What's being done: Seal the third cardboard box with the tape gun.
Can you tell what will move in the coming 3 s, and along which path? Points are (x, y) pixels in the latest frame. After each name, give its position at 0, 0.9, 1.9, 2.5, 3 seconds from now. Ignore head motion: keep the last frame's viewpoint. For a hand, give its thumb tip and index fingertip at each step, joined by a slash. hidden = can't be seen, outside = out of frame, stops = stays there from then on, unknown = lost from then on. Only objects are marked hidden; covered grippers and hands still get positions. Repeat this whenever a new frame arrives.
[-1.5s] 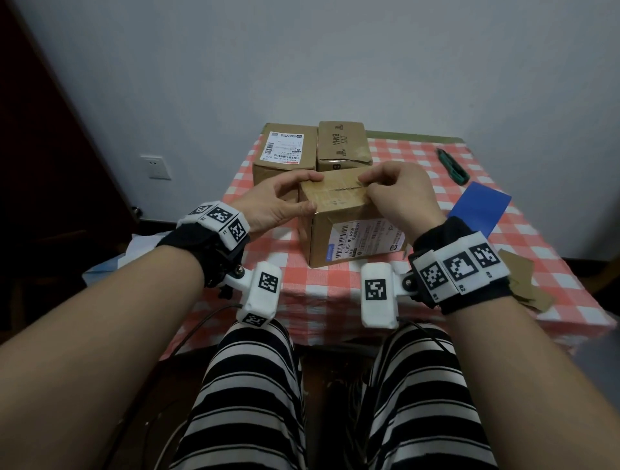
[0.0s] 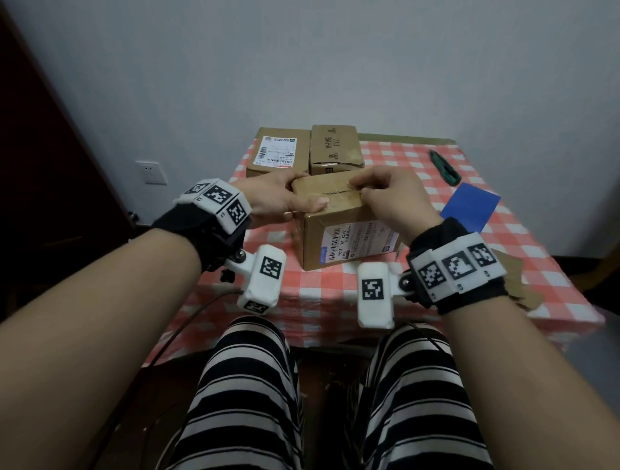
cardboard box with blue-marked white shipping label: (347, 221) (354, 213) (431, 105) (401, 159) (395, 156)
left hand: (326, 206)/(317, 185) (343, 212)/(316, 157) (293, 105)/(272, 83) (259, 151)/(244, 153) (269, 161)/(262, 170)
right hand: (355, 189)/(343, 181) (385, 168)/(387, 138) (428, 114)/(468, 127) (415, 148)/(424, 164) (408, 151)/(412, 160)

